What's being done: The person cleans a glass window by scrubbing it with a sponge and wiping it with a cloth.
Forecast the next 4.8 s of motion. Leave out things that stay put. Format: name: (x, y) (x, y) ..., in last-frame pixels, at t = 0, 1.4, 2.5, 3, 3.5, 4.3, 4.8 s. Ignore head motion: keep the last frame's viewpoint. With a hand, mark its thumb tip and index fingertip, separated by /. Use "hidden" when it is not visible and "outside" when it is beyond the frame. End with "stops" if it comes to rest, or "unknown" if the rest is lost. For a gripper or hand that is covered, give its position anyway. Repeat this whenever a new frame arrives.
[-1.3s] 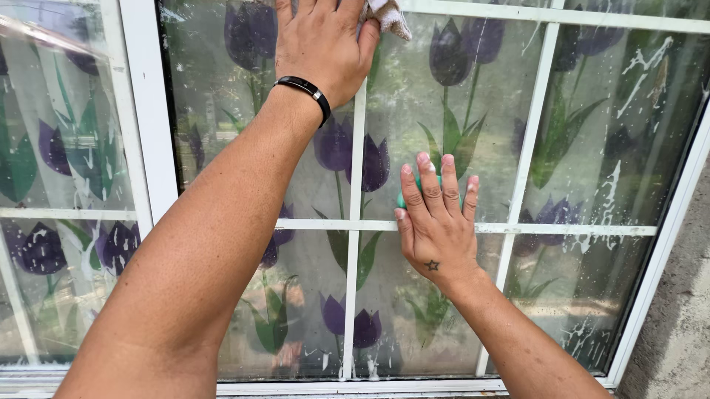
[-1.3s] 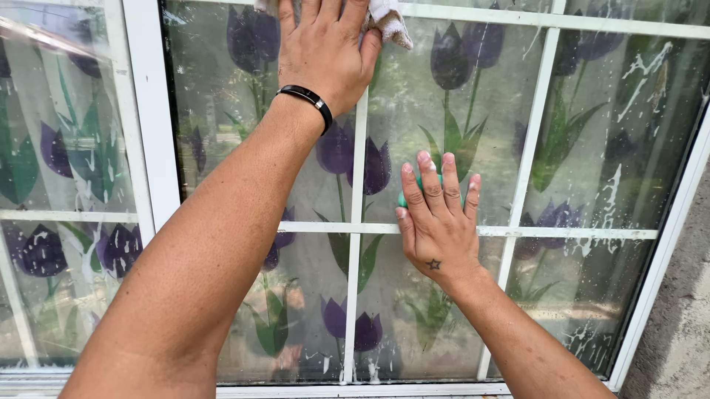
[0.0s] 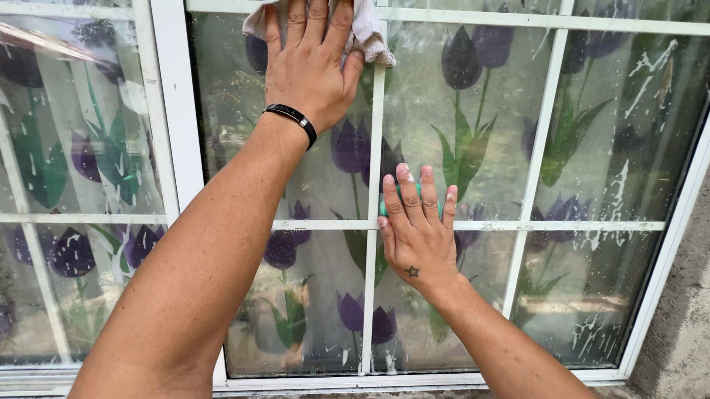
white cloth: (327, 20) (345, 51) (356, 49) (374, 128) (362, 25) (349, 28) outside
round green sponge: (410, 203) (446, 103) (440, 129) outside (412, 200) (448, 36) (414, 159)
left hand: (358, 59)/outside (376, 105)/(370, 45) (388, 92)/(381, 32) (390, 166)/(398, 117) (367, 42)/outside (380, 82)/(375, 17) (359, 31)/outside
right hand: (384, 212)/(390, 169) (419, 120)/(428, 67) (413, 143)/(422, 94) (415, 21)/outside (383, 213)/(383, 171) (416, 53)/outside (389, 174)/(390, 129)

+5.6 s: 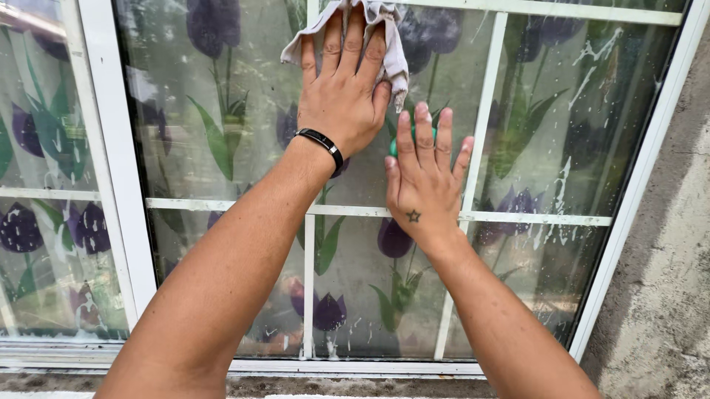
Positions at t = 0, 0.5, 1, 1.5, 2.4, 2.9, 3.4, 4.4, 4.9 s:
white cloth: (355, 39) (340, 44) (374, 182) outside (392, 125) outside (293, 106) (311, 78) (379, 138)
round green sponge: (422, 144) (433, 169) outside (450, 120) (482, 14) (472, 171) outside (407, 91) (417, 51)
left hand: (384, 84)/(380, 21) (371, 96)/(364, 34) (391, 215)/(401, 173) (407, 42)/outside (402, 166)/(423, 119) (355, 0)/outside (320, 153)/(316, 99) (346, 128)/(340, 72) (382, 176)/(405, 147)
right hand: (393, 162)/(404, 116) (404, 187)/(412, 142) (423, 12)/outside (423, 136)/(440, 89) (452, 30)/outside (442, 180)/(460, 133) (368, 26)/outside (384, 105)/(392, 58) (393, 64)/(402, 15)

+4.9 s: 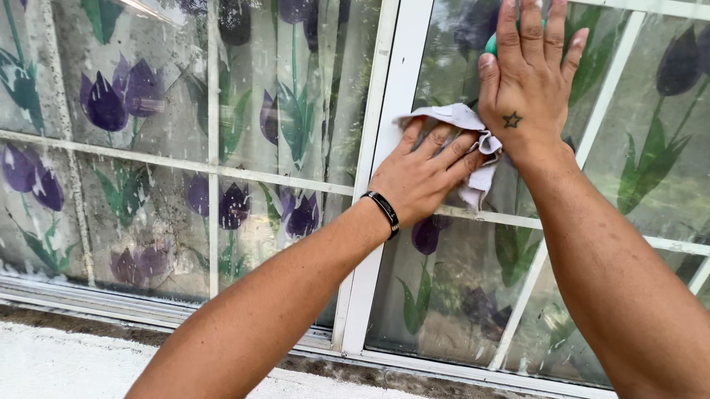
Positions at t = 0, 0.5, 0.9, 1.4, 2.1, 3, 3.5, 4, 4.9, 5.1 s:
white cloth: (457, 139) (326, 19) (320, 71) (300, 35) (322, 48) (286, 32) (287, 114) (282, 105) (270, 87) outside
round green sponge: (521, 39) (466, 131) (443, 76) outside (415, 87) (359, 192) (401, 45) (371, 220) (375, 69) (360, 163)
left hand: (454, 181)/(487, 152) (342, 54)/(357, 2) (332, 112)/(341, 63) (327, 86)/(321, 24) (349, 109)/(345, 46) (309, 80)/(308, 20) (298, 159)/(312, 118) unknown
right hand: (489, 53)/outside (438, 137)/(444, 87) outside (398, 11)/outside (373, 102)/(395, 51) (359, 193)/(345, 175) (394, 73)/(395, 27) (330, 243)/(361, 199) (333, 110)/(366, 46) (322, 191)/(348, 138)

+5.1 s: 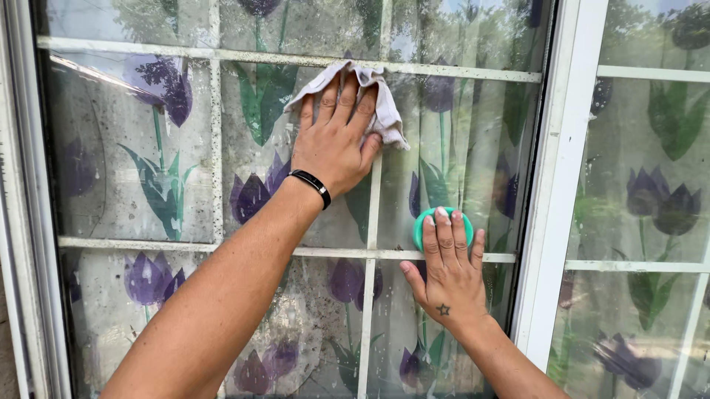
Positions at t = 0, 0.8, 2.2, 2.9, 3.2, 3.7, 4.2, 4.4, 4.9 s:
white cloth: (353, 94) (338, 125) (295, 85) (324, 109) (279, 185) (278, 101) (304, 79) (291, 116) (230, 133)
round green sponge: (443, 232) (426, 27) (390, 33) (389, 150) (370, 29) (367, 101) (365, 164) (352, 100) (306, 133)
left hand: (375, 137)/(370, 83) (369, 173)/(363, 113) (316, 132)/(314, 77) (344, 152)/(346, 104) (296, 220)/(301, 180) (301, 143)/(302, 92) (331, 114)/(323, 68) (312, 152)/(306, 110) (251, 165)/(252, 126)
right hand: (405, 261)/(431, 213) (380, 65)/(415, 5) (346, 76)/(373, 17) (364, 182)/(375, 142) (334, 71)/(356, 16) (330, 135)/(358, 86) (341, 195)/(351, 150) (330, 131)/(340, 85) (283, 161)/(297, 119)

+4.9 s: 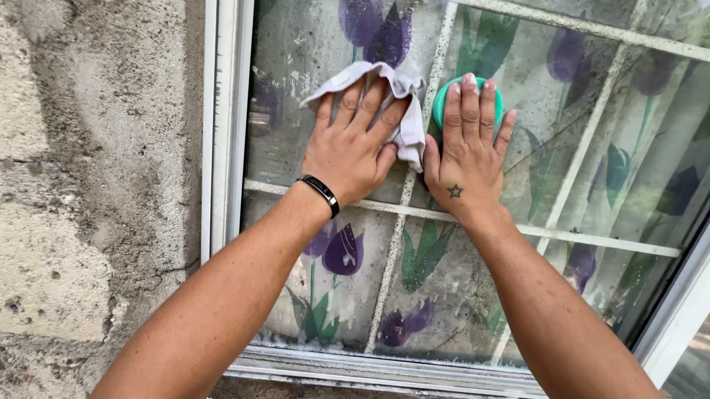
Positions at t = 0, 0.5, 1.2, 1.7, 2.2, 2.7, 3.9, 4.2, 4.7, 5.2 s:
white cloth: (372, 102) (314, 46) (273, 179) (262, 146) (240, 249) (248, 240) (299, 192) (272, 259) (315, 204) (335, 254)
round green sponge: (468, 106) (406, 163) (351, 114) (314, 268) (337, 144) (316, 295) (348, 300) (376, 185) (368, 266) (427, 215)
left hand: (390, 146)/(405, 95) (323, 59)/(318, 8) (297, 214)/(301, 169) (290, 180)/(285, 137) (263, 281)/(264, 242) (274, 275)/(272, 236) (321, 226)/(323, 187) (294, 293)/(300, 261) (337, 240)/(342, 201) (356, 285)/(361, 252)
right hand: (426, 140)/(458, 86) (364, 198)/(391, 149) (317, 143)/(337, 95) (297, 294)/(292, 260) (303, 172)/(321, 129) (296, 324)/(296, 288) (317, 336)/(334, 288) (341, 215)/(365, 170) (333, 298)/(356, 255) (389, 241)/(415, 200)

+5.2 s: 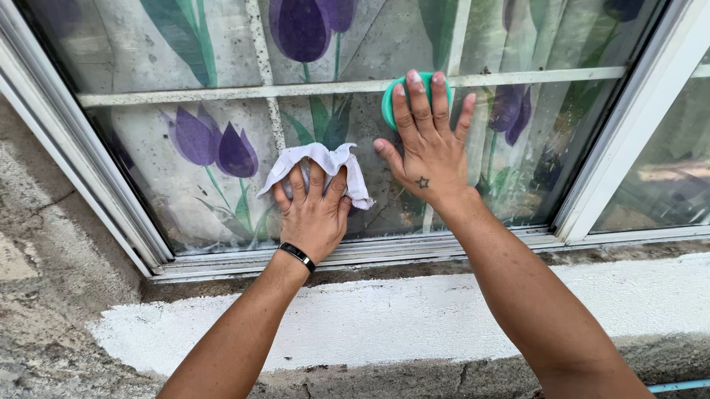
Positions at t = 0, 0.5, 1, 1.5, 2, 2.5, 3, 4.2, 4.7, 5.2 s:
white cloth: (317, 170) (329, 170) (385, 77) (370, 172) (249, 293) outside outside outside outside outside
round green sponge: (417, 103) (409, 150) (473, 165) (448, 152) (435, 137) outside outside outside outside outside
left hand: (348, 198)/(346, 163) (361, 199)/(356, 163) (416, 116)/(424, 68) (372, 189)/(392, 175) (239, 286)/(237, 267) outside outside outside outside outside
right hand: (376, 145)/(399, 86) (375, 186)/(397, 139) (426, 195)/(465, 151) (432, 169)/(431, 151) (439, 143)/(434, 141) outside outside outside outside outside

